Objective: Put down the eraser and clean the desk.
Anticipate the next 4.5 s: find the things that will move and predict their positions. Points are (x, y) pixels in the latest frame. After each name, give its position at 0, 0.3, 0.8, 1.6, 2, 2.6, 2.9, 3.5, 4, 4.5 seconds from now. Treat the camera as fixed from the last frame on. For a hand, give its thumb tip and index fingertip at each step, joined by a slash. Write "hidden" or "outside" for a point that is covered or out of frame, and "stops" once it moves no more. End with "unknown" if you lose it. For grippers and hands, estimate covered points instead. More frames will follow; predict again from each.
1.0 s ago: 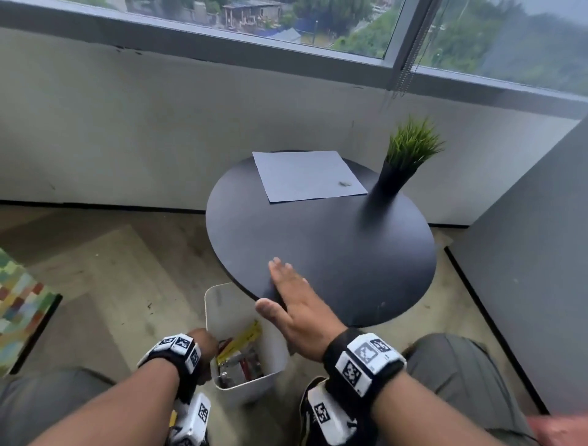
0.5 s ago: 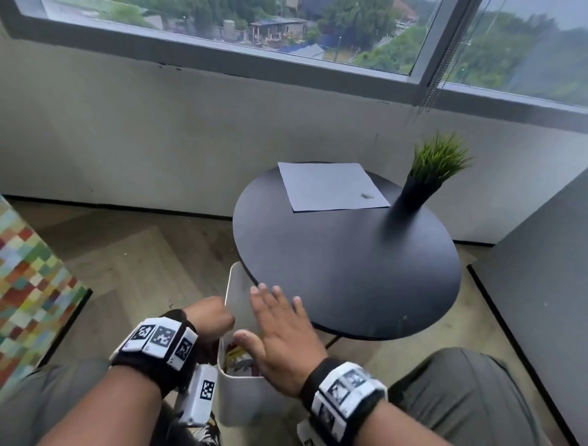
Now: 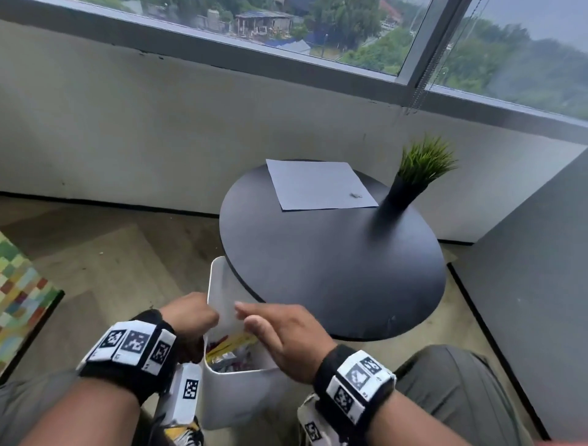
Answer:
white plastic trash bin: (241, 360) (250, 347) (249, 337) (259, 332) (255, 343) (256, 343) (230, 344) (243, 325) (250, 337) (251, 346)
left hand: (210, 321)/(215, 326) (207, 319)/(213, 326) (217, 321)/(220, 323) (244, 302)/(237, 311) (226, 306)/(226, 309) (223, 305)/(224, 313) (210, 308)/(213, 309) (209, 308)/(216, 310) (214, 312)/(213, 316) (219, 312)/(217, 315)
right hand: (248, 315)/(239, 294) (332, 300)/(350, 277) (393, 249)/(413, 251) (308, 282)/(299, 248) (268, 286)/(255, 250) (351, 260)/(376, 258) (221, 312)/(230, 271) (290, 279)/(304, 248) (365, 287)/(387, 272) (290, 313)/(300, 281)

